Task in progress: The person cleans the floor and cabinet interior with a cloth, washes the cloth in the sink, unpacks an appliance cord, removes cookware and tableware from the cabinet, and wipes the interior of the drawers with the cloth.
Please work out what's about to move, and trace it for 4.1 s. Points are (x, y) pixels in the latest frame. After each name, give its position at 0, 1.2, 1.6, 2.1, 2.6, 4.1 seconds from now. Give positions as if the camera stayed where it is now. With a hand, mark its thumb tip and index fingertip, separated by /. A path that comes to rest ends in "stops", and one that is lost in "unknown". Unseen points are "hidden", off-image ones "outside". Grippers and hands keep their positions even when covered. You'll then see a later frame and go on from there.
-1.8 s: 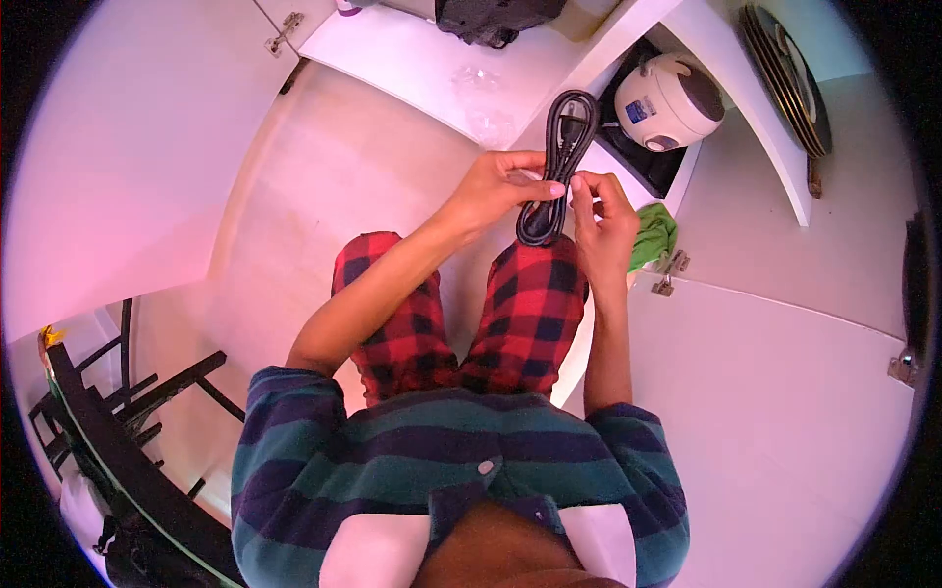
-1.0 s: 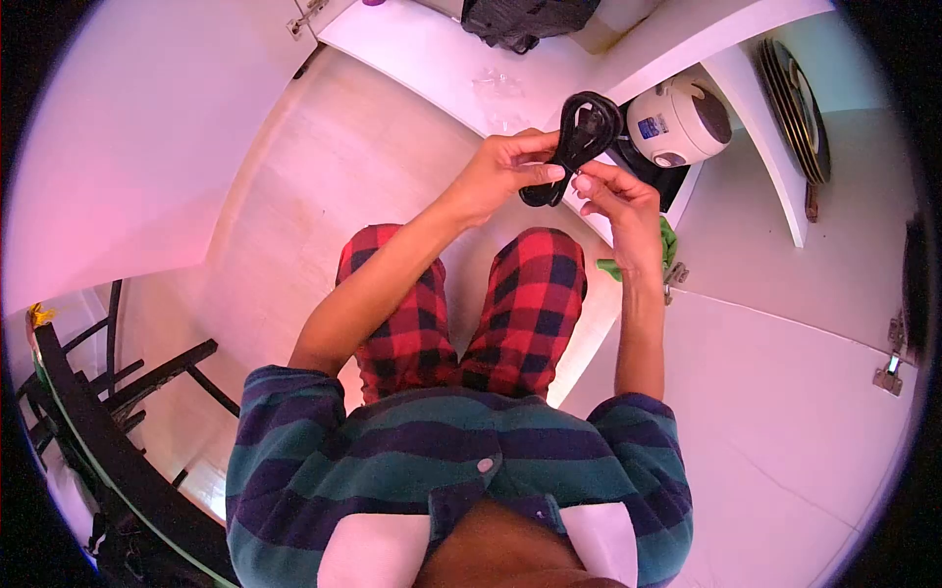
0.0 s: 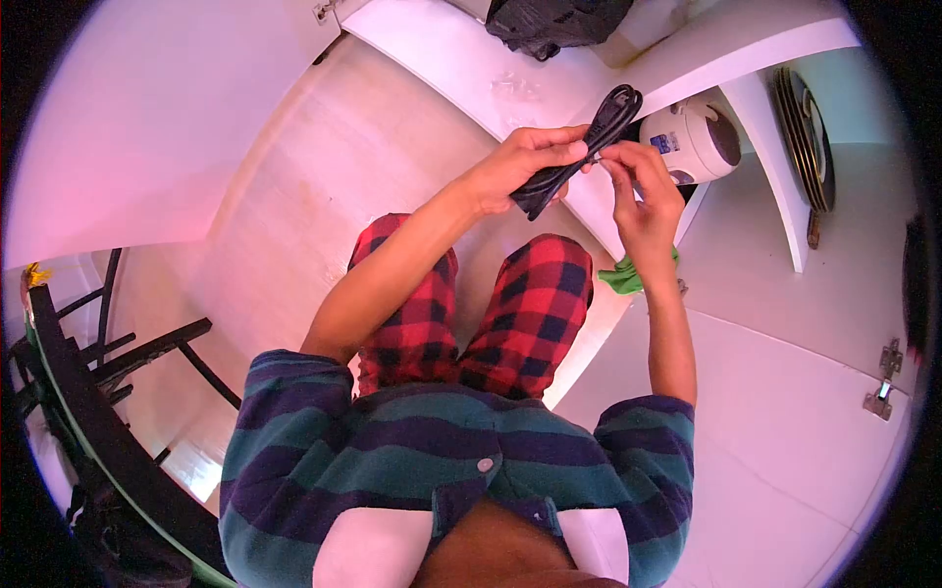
black power cord: (581, 151) (569, 118) (567, 121) (596, 149) (581, 126) (549, 109)
thin twist tie: (596, 157) (580, 137) (575, 137) (575, 144) (575, 151) (565, 133)
left hand: (581, 147)/(595, 130) (562, 115)/(562, 81) (562, 118)/(561, 84) (573, 172)/(597, 128) (570, 137)/(573, 102) (542, 104)/(551, 76)
right hand: (609, 165)/(612, 153) (605, 145)/(586, 138) (581, 146)/(580, 131) (597, 177)/(589, 159) (580, 160)/(582, 156) (591, 141)/(564, 141)

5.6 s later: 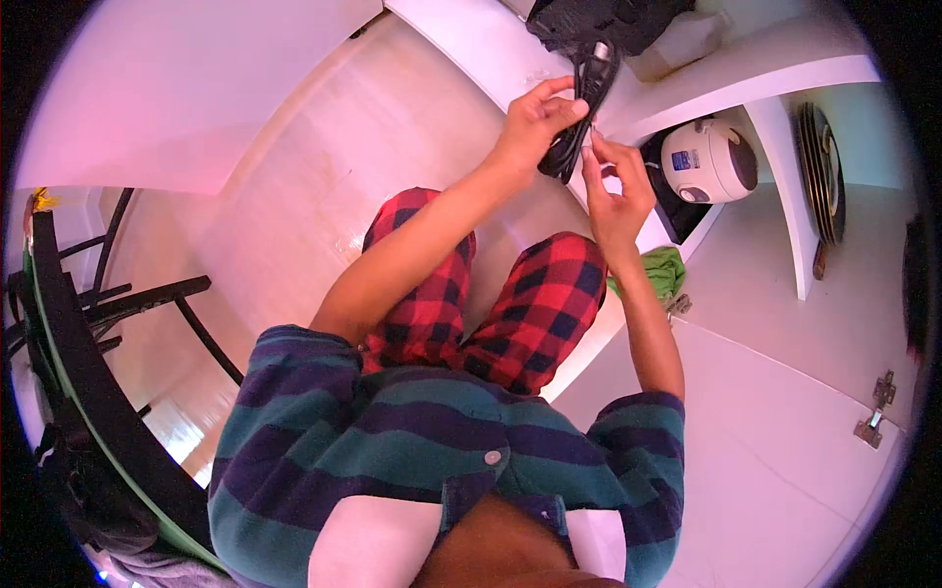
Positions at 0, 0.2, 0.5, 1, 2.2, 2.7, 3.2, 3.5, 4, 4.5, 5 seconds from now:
black power cord: (581, 113) (589, 108) (600, 113) (585, 122) (268, 214) (294, 179) (537, 191) (582, 151) (574, 198) (579, 217) (568, 210)
clear plastic wrapper: (536, 76) (536, 76) (536, 76) (536, 76) hidden (44, 334) stops
left hand: (585, 106)/(584, 86) (587, 105)/(587, 80) (595, 113)/(593, 87) (578, 141)/(597, 115) (290, 219)/(270, 194) (307, 177)/(300, 161) (541, 134)/(537, 121) (495, 36)/(496, 36) (467, 97)/(456, 99) (592, 144)/(605, 156) (600, 171)/(606, 176)
right hand: (589, 154)/(597, 144) (604, 141)/(596, 131) (610, 139)/(614, 134) (658, 115)/(659, 116) unknown

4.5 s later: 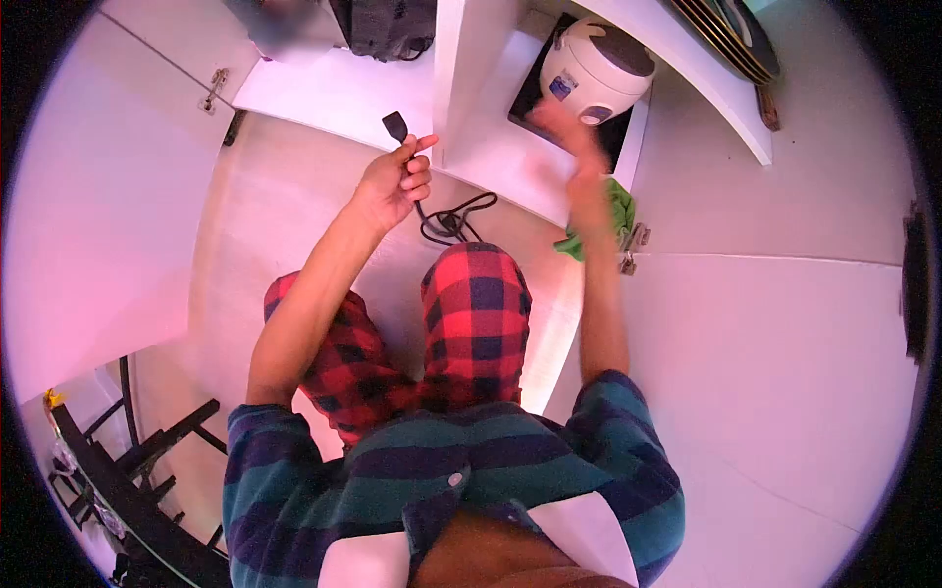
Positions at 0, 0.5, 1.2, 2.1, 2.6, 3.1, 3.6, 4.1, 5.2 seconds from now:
black power cord: (439, 218) (425, 218) (420, 234) (405, 235) (387, 226) (308, 261) (383, 205) (285, 286) (323, 316)
small white rice cooker: (595, 73) (583, 77) (580, 79) (577, 83) (574, 174) (582, 257) (601, 236) (567, 259) (569, 259)
white and purple cooker lid: (620, 53) (615, 54) (613, 57) (620, 54) (644, 141) (681, 164) (733, 203) (680, 220) (688, 222)
left hand: (412, 140)/(434, 142) (434, 161)/(450, 160) (457, 174)/(469, 181) (459, 176)/(467, 183) (440, 170)/(443, 186) (460, 265)/(443, 211) (376, 227)/(403, 221) (402, 272)/(406, 262) (417, 253)/(417, 264)
right hand: (541, 151)/(556, 118) (607, 62)/(620, 40) (586, 80)/(597, 37) (613, 71)/(617, 61) (682, 195)/(688, 164) (691, 279)/(702, 232) (686, 260)/(704, 217) (691, 264)/(705, 226) (692, 258)/(698, 238)

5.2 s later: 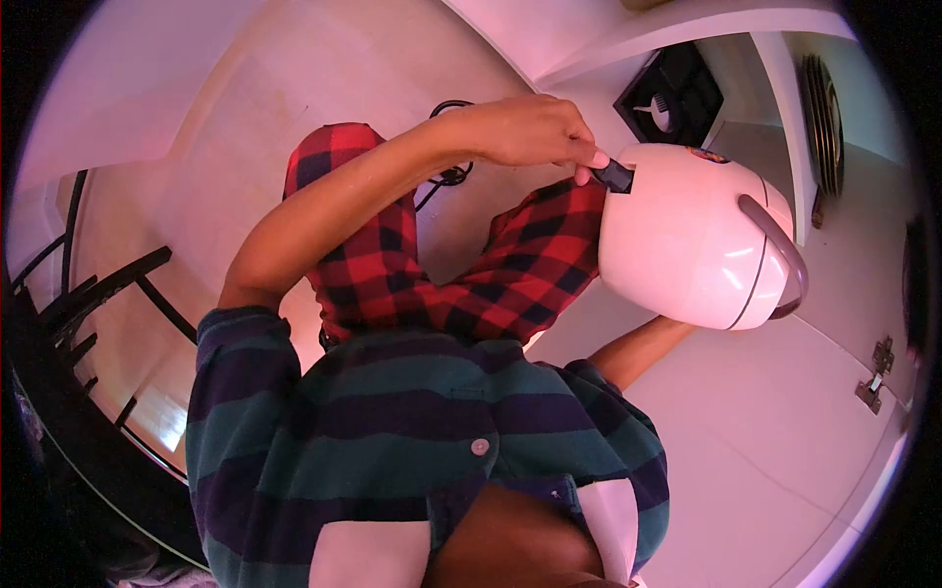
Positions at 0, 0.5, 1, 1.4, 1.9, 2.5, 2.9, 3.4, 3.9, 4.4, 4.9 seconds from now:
black power cord: (449, 173) (452, 184) (450, 191) (446, 197) (447, 162) (464, 163) (473, 165) stops
small white rice cooker: (695, 235) (689, 232) (689, 245) (693, 245) (689, 243) (688, 246) (690, 229) (703, 223) (691, 215) (678, 237) (704, 261)
white and purple cooker lid: (774, 257) (763, 238) (761, 254) (767, 253) (765, 247) (748, 262) (724, 215) (737, 210) (734, 208) (734, 244) (738, 247)
left hand: (607, 164)/(573, 170) (602, 167)/(571, 187) (605, 187)/(574, 201) (559, 204)/(561, 193) (575, 202)/(578, 183) (579, 226)/(583, 195) (692, 265)/(740, 180) (762, 146)/(752, 130) (741, 117)/(719, 118) (727, 125)/(703, 136) (733, 120)/(717, 133)
right hand: (770, 281)/(777, 271) (779, 293)/(783, 286) (776, 290)/(775, 288) (774, 288)/(770, 289) (778, 295)/(770, 300) (794, 301)/(777, 309) (758, 335)/(763, 309) (797, 237)/(819, 211) (766, 242)/(779, 180) (763, 284)/(776, 223) (754, 274)/(809, 213)

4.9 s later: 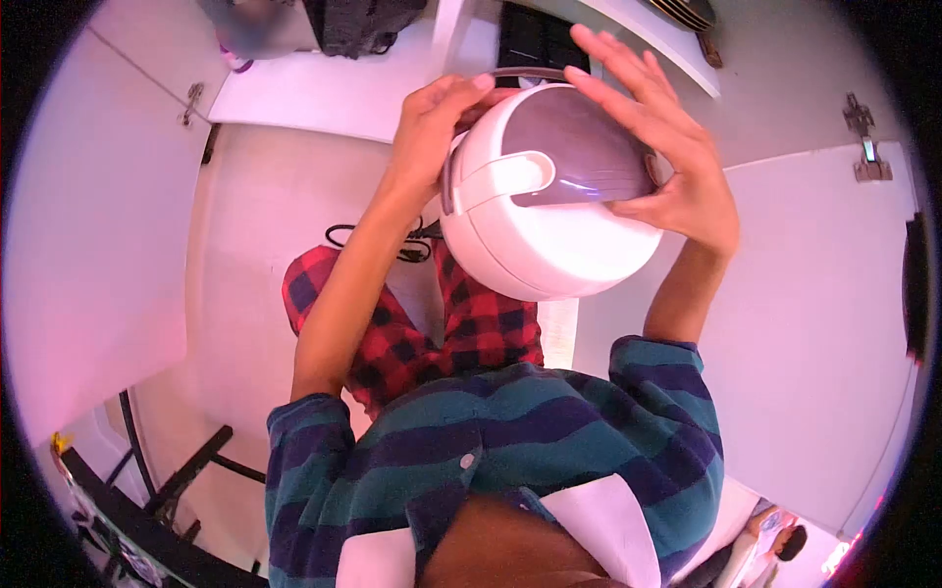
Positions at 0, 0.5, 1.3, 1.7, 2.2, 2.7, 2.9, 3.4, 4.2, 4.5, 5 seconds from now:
small white rice cooker: (548, 203) (536, 204) (520, 211) (502, 213) (486, 210) (490, 203) (503, 213) (496, 204) (450, 222) stops
white and purple cooker lid: (571, 165) (553, 171) (533, 186) (515, 189) (525, 167) (587, 149) (663, 133) (630, 107) (630, 63) (623, 60) (640, 65)
white plastic steamer tray: hidden hidden hidden hidden hidden (545, 184) (545, 199) (523, 183) (478, 196) (458, 148) (478, 190)
left hand: (486, 75)/(495, 93) (483, 74)/(488, 93) (463, 189)/(462, 87) (452, 205)/(424, 81) (484, 141)/(465, 59) (454, 99)/(465, 80) (449, 106)/(466, 85) (435, 201)/(440, 89) (411, 255)/(420, 239) (374, 150)/(397, 124) (402, 230)/(428, 193)
right hand: (609, 172)/(581, 79) (617, 271)/(567, 187) (693, 222)/(621, 175) (682, 149)/(637, 155) (595, 186)/(588, 99) (641, 141)/(620, 81) (703, 120)/(694, 102) (658, 110)/(656, 72) (621, 74)/(626, 43) (622, 79)/(629, 48) (633, 87)/(641, 53)

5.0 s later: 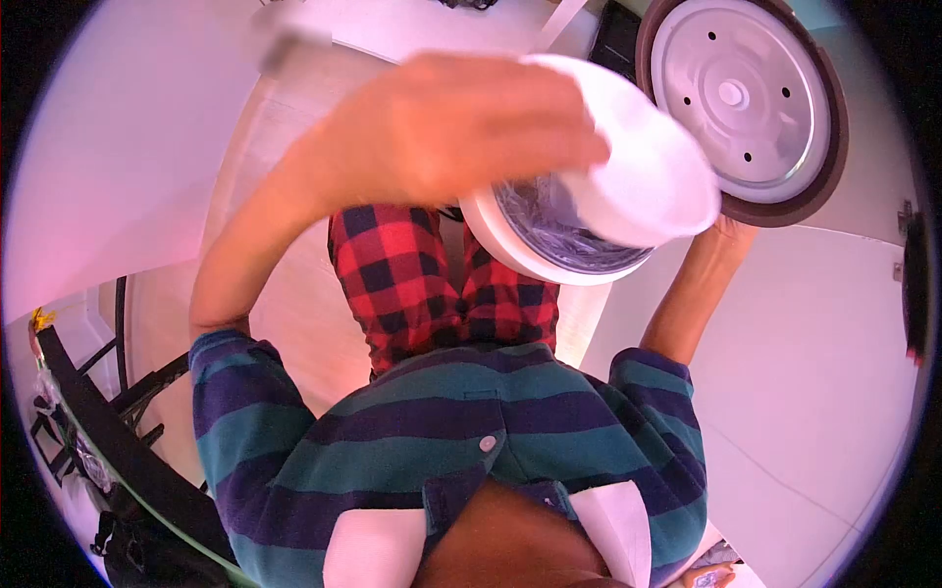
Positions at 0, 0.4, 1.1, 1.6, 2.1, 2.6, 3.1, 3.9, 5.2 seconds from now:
black power cord: (442, 194) (442, 194) (442, 194) (442, 194) (442, 194) (442, 194) (442, 194) (442, 194) (485, 144)
small white rice cooker: (562, 191) (562, 191) (509, 179) (503, 175) (482, 141) (489, 167) (489, 195) (619, 174) (620, 225)
white and purple cooker lid: (739, 103) (745, 105) (574, 144) (579, 147) (571, 131) (581, 149) (574, 165) (615, 179) (692, 261)
white plastic steamer tray: (618, 150) (597, 167) hidden hidden hidden hidden hidden hidden hidden
left hand: (535, 161)/(571, 136) (531, 230)/(554, 203) (510, 79)/(544, 66) (521, 76)/(555, 78) (434, 118)/(461, 84) (493, 152)/(491, 105) (508, 177)/(519, 121) (545, 201)/(531, 84) (479, 115)/(486, 106)
right hand: (728, 120)/(742, 93) (733, 117)/(748, 89) (650, 175)/(631, 123) (617, 183)/(608, 131) (610, 157)/(614, 122) (592, 183)/(613, 78) (572, 194)/(619, 95) (714, 291)/(676, 159) (698, 278)/(680, 227)

